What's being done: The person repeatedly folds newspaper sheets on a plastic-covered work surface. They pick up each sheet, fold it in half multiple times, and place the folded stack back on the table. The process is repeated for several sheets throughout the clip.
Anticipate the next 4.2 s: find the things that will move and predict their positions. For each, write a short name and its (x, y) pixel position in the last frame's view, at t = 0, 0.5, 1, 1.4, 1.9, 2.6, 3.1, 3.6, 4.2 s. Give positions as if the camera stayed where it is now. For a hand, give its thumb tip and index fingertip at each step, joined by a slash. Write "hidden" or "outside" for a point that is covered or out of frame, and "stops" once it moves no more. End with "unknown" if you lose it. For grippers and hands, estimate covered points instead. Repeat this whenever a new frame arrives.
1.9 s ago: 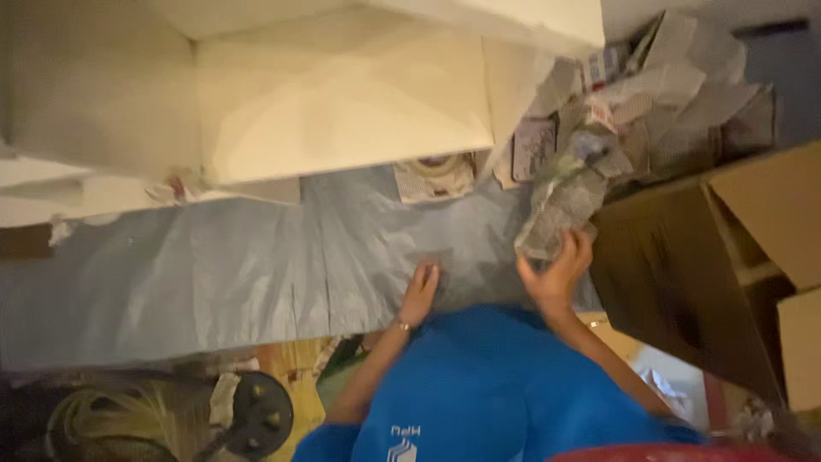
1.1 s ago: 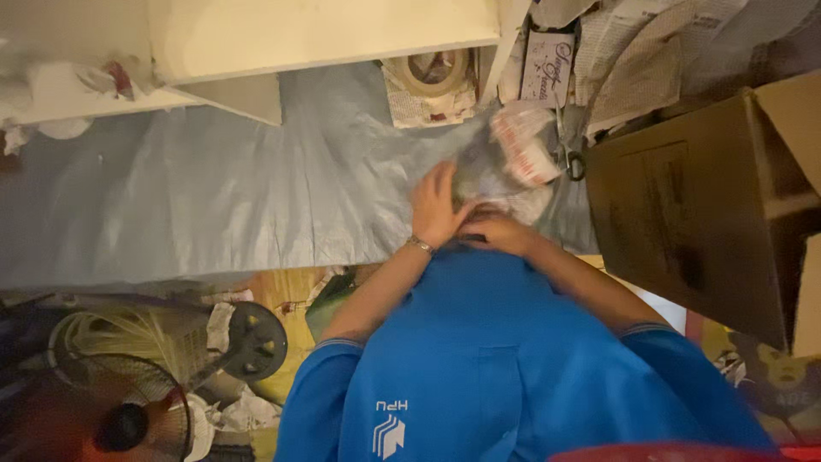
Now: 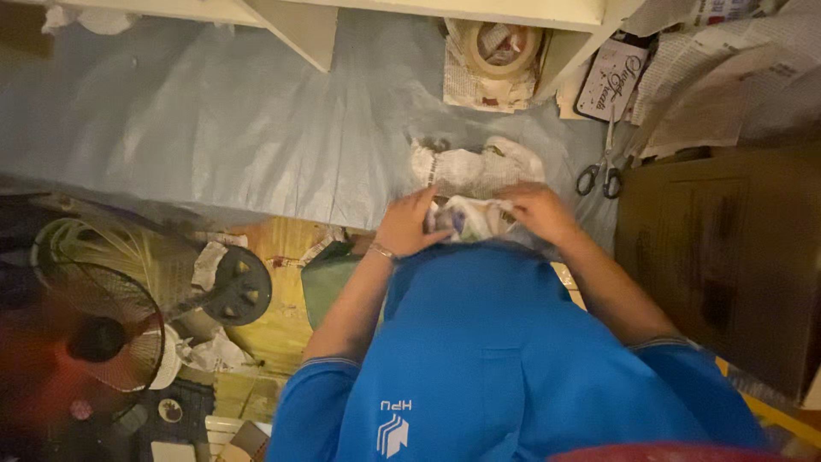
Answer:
printed newspaper sheet: (475, 190) (468, 198) (489, 185) (492, 177) (492, 183) (505, 173) (487, 185) (529, 171) (520, 173)
left hand: (447, 234)/(437, 184) (443, 237)/(436, 203) (459, 230)/(451, 196) (460, 223)/(453, 196) (466, 216)/(458, 194) (481, 134)/(452, 116) (419, 152)/(407, 144) (499, 203)/(486, 152) (479, 190)/(471, 149)
right hand: (506, 209)/(500, 197) (515, 205)/(507, 164) (529, 140)/(536, 109) (550, 125)/(556, 130) (525, 167)/(524, 136) (531, 200)/(535, 155) (543, 192)/(544, 156) (525, 212)/(533, 201) (515, 203)/(512, 193)

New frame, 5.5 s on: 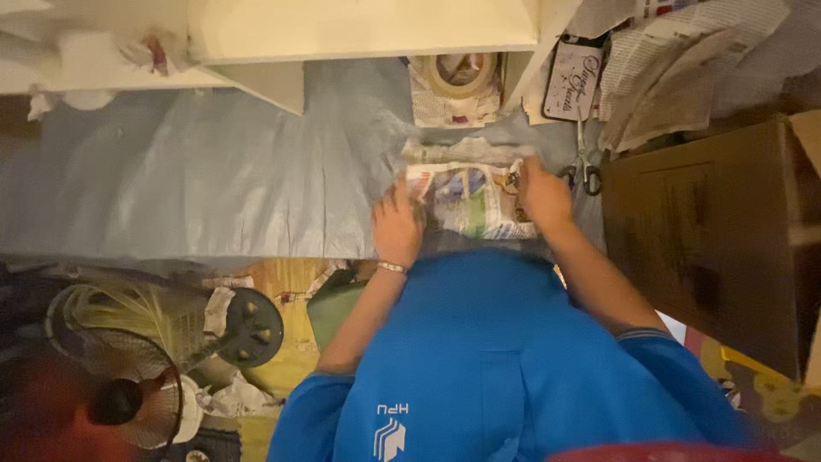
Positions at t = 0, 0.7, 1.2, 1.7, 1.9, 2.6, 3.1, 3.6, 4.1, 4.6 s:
printed newspaper sheet: (470, 193) (492, 186) (476, 188) (489, 184) (494, 184) (478, 190) (473, 191) (462, 186) (521, 183) (530, 166)
left hand: (418, 208)/(405, 183) (481, 227)/(467, 168) (453, 206)/(435, 174) (478, 208)/(471, 179) (483, 211)/(476, 180) (469, 209)/(451, 168) (441, 201)/(439, 199) (395, 220)/(391, 221) (430, 218)/(421, 211) (529, 259)/(511, 173)
right hand: (523, 172)/(530, 170) (486, 191)/(494, 163) (503, 192)/(511, 176) (489, 179)/(468, 180) (493, 177)/(469, 177) (507, 173)/(480, 164) (510, 172)/(486, 165) (518, 162)/(523, 156) (506, 156)/(514, 147) (492, 158)/(496, 142)

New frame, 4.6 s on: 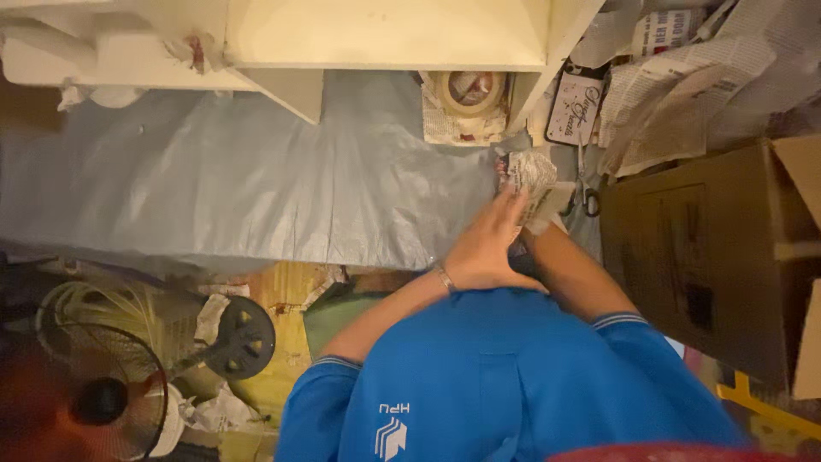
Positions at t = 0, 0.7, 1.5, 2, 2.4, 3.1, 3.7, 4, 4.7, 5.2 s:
printed newspaper sheet: (534, 190) (470, 202) (475, 205) (477, 202) (475, 204) (469, 216) (479, 194) (483, 192) (470, 219) (469, 220)
black-handled scissors: (581, 185) (581, 185) (581, 185) (581, 185) (581, 185) (581, 185) (581, 185) (581, 185) (571, 209) (572, 213)
left hand: (532, 278)/(518, 193) (427, 216)/(417, 223) (425, 235)/(417, 229) (422, 236)/(407, 226) (424, 240)/(408, 214) (435, 218)/(424, 207) (437, 177)/(417, 160) (496, 228)/(496, 198) (439, 235)/(433, 201) (449, 238)/(440, 201)
right hand: (497, 180)/(502, 165) (467, 239)/(462, 206) (466, 242)/(467, 201) (470, 236)/(478, 197) (479, 237)/(484, 198) (483, 235)/(494, 192) (477, 223)/(494, 183) (480, 225)/(493, 186) (506, 223)/(550, 192) (521, 215)/(527, 222)

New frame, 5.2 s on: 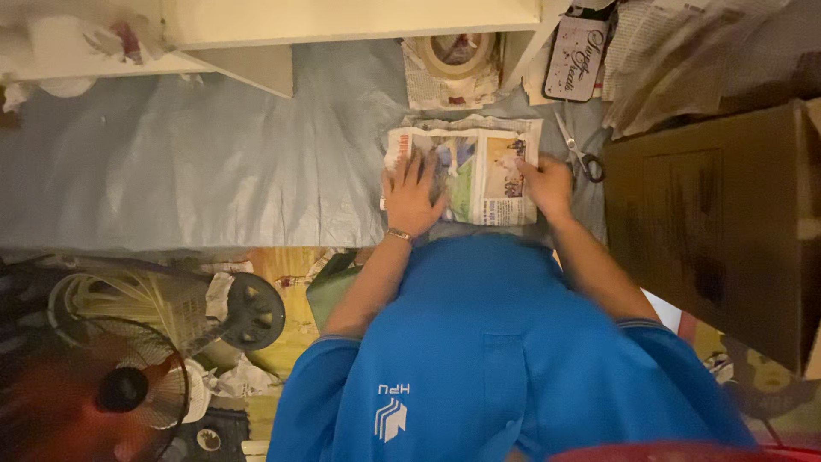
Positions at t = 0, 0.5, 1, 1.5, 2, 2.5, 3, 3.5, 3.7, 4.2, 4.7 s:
printed newspaper sheet: (464, 173) (475, 165) (470, 161) (474, 163) (455, 150) (429, 167) (440, 146) (443, 149) (438, 151) (439, 158) (431, 156)
left hand: (445, 195)/(432, 156) (448, 184)/(436, 150) (461, 190)/(453, 156) (461, 192)/(466, 164) (458, 192)/(451, 154) (457, 184)/(454, 151) (458, 181)/(455, 147) (455, 178)/(437, 140) (439, 205)/(415, 161) (450, 217)/(437, 168) (448, 213)/(431, 164)
right hand: (520, 162)/(527, 168) (536, 146)/(537, 163) (512, 167)/(506, 164) (509, 187)/(505, 170) (474, 191)/(477, 152) (442, 195)/(448, 154) (453, 174)/(471, 127) (433, 179)/(436, 133) (426, 186)/(425, 142) (477, 217)/(458, 183) (470, 190)/(460, 171)

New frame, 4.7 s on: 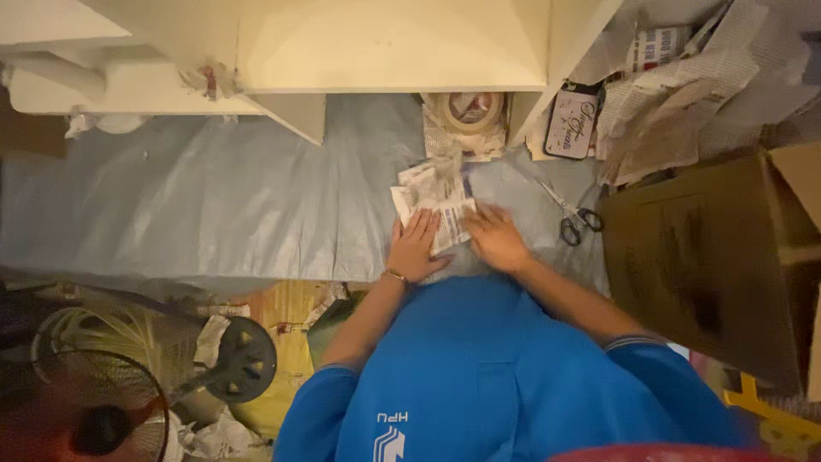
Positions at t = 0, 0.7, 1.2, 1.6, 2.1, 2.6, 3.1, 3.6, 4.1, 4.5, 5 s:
printed newspaper sheet: (436, 205) (446, 212) (457, 227) (461, 228) (455, 216) (452, 207) (455, 205) (438, 208) (456, 209) (448, 216) (450, 209)
left hand: (452, 260)/(437, 213) (445, 274)/(446, 228) (446, 251)/(441, 248) (438, 222)/(435, 234) (443, 226)/(427, 205) (458, 228)/(455, 198) (451, 229)/(439, 194) (448, 235)/(432, 207) (453, 241)/(440, 206) (429, 241)/(428, 211) (440, 210)/(424, 213)
right hand: (473, 239)/(464, 220) (493, 253)/(473, 228) (495, 199)/(495, 205) (486, 218)/(487, 215) (477, 200)/(486, 203) (460, 234)/(459, 200) (468, 214)/(483, 176) (451, 235)/(450, 216) (469, 205)/(467, 209) (474, 249)/(448, 237) (465, 211)/(474, 203)

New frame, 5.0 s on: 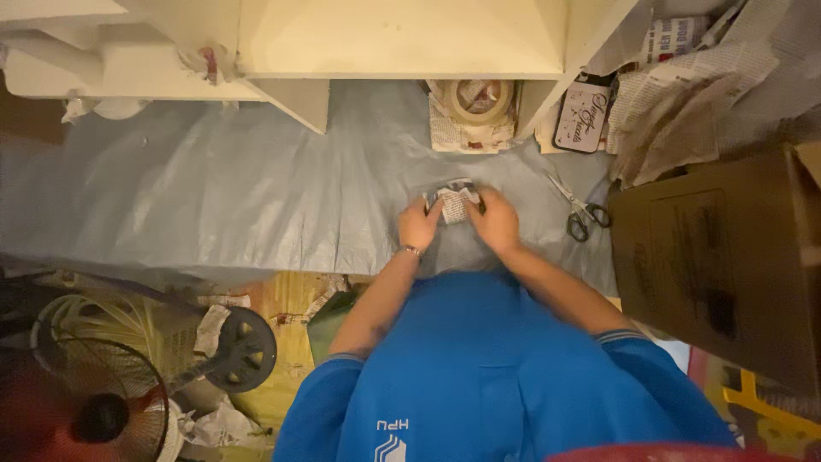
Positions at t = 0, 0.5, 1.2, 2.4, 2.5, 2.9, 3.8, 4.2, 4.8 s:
printed newspaper sheet: (454, 203) (459, 198) (422, 156) (466, 125) (465, 124) (482, 120) stops
left hand: (444, 204)/(427, 206) (465, 233)/(458, 194) (417, 178)/(413, 154) (467, 109)/(462, 97) (462, 122)/(455, 104) (443, 192)/(415, 150) (426, 231)/(413, 202) (423, 230)/(408, 206) (421, 231)/(405, 206)
right hand: (469, 205)/(479, 198) (472, 205)/(471, 176) (483, 129)/(488, 112) (476, 118)/(482, 102) (474, 121)/(479, 102) (467, 114)/(473, 87) (622, 120)/(671, 95) (567, 100)/(617, 72) (556, 106)/(609, 84)

